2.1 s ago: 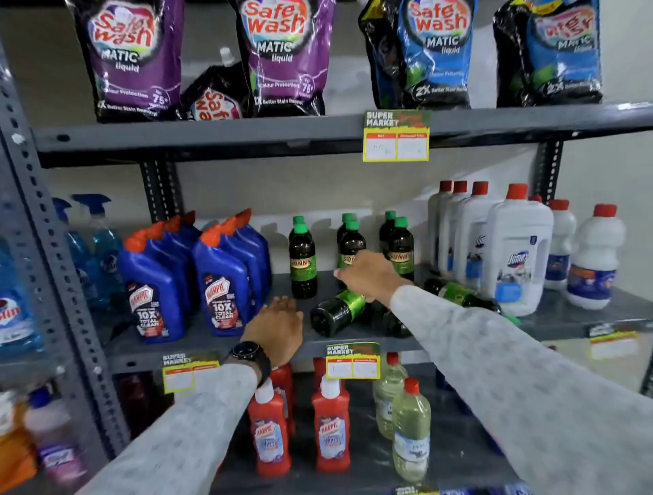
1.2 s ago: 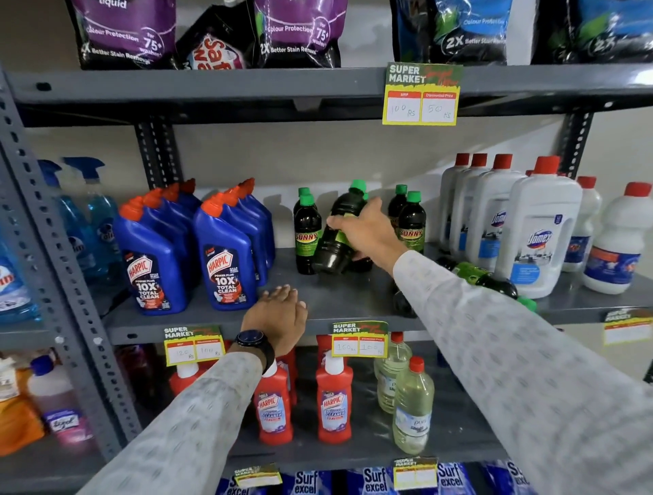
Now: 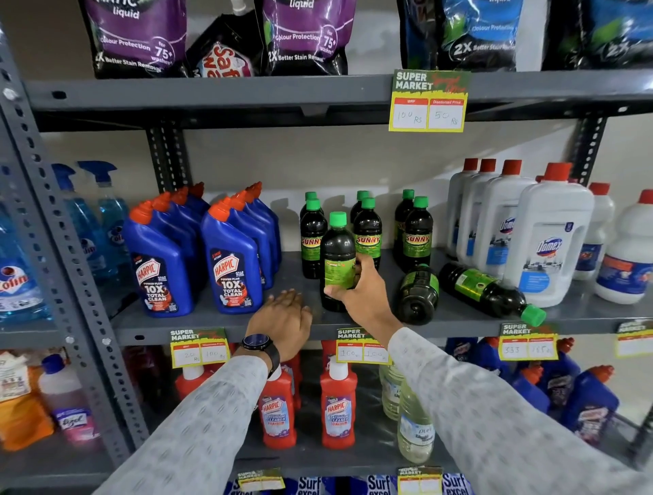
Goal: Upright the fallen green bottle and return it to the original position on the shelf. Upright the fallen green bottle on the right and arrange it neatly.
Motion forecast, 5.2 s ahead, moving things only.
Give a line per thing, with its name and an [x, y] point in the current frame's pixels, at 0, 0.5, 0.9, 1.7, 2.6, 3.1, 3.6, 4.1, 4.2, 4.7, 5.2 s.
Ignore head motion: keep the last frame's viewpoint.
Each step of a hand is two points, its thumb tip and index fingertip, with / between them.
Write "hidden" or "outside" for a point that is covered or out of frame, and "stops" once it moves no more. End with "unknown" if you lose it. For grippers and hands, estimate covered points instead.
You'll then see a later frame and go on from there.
dark Sunny bottle with green cap: [418, 293] [418, 293] [418, 293] [418, 293] [428, 282] [414, 264] [408, 264] [411, 264] [408, 263] [403, 263] [403, 264]
right hand: [324, 291]/[346, 259] [332, 288]/[343, 259] [334, 290]/[345, 256] [322, 288]/[349, 260] [400, 262]/[417, 264] [388, 271]/[414, 251] [393, 281]/[403, 252] [391, 281]/[411, 251] [393, 287]/[407, 257] stops

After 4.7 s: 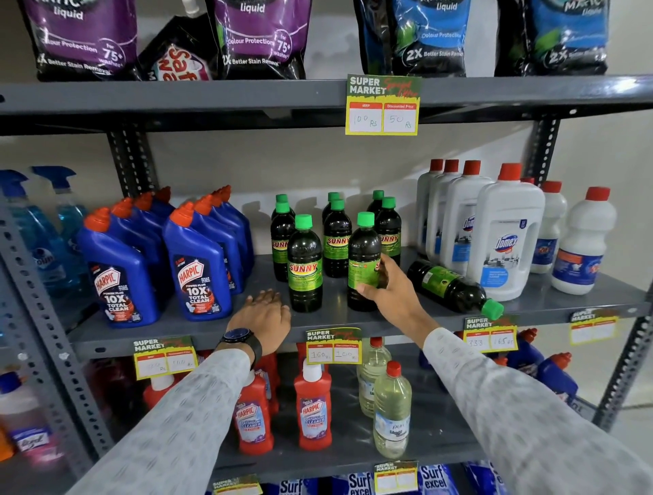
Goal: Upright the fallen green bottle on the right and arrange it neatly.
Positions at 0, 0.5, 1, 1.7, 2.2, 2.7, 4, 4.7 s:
dark Sunny bottle with green cap: [364, 263] [365, 264] [373, 280] [365, 262] stops
dark Sunny bottle with green cap: [453, 289] [453, 289] [453, 289] [451, 279] [430, 246] [422, 258] stops
left hand: [284, 306]/[277, 291] [285, 306]/[277, 291] [289, 323]/[282, 307] [282, 298]/[274, 286] [283, 304]/[277, 288] stops
right hand: [358, 289]/[372, 258] [359, 291]/[373, 260] [375, 298]/[398, 266] [466, 281]/[483, 286] [429, 208]/[448, 215] [402, 221]/[425, 212] [409, 283]/[424, 259] [399, 287]/[431, 261]

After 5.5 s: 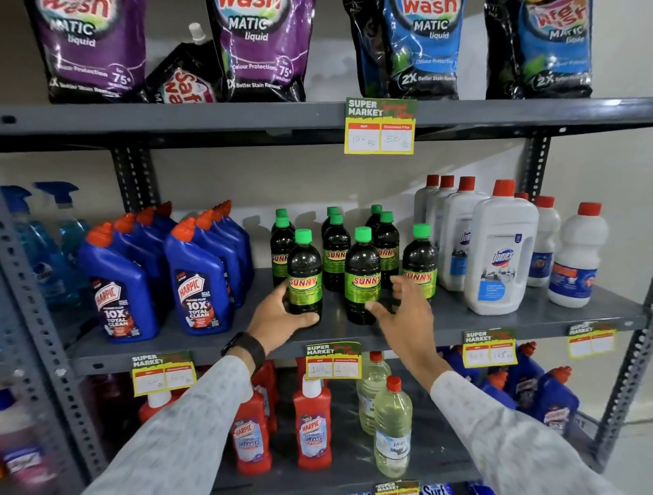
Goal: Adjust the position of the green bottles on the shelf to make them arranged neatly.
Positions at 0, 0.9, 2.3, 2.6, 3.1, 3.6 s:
dark Sunny bottle with green cap: [304, 277] [280, 281] stops
dark Sunny bottle with green cap: [362, 278] [342, 279] stops
dark Sunny bottle with green cap: [419, 267] [419, 267] [410, 275] [409, 276] [409, 276] [403, 275]
left hand: [317, 318]/[298, 281] [289, 322]/[274, 287] [283, 329]/[261, 319] stops
right hand: [367, 304]/[392, 278] [336, 314]/[358, 282] [405, 309]/[422, 282] [406, 312]/[419, 282] [405, 311]/[418, 281] [401, 312]/[412, 281]

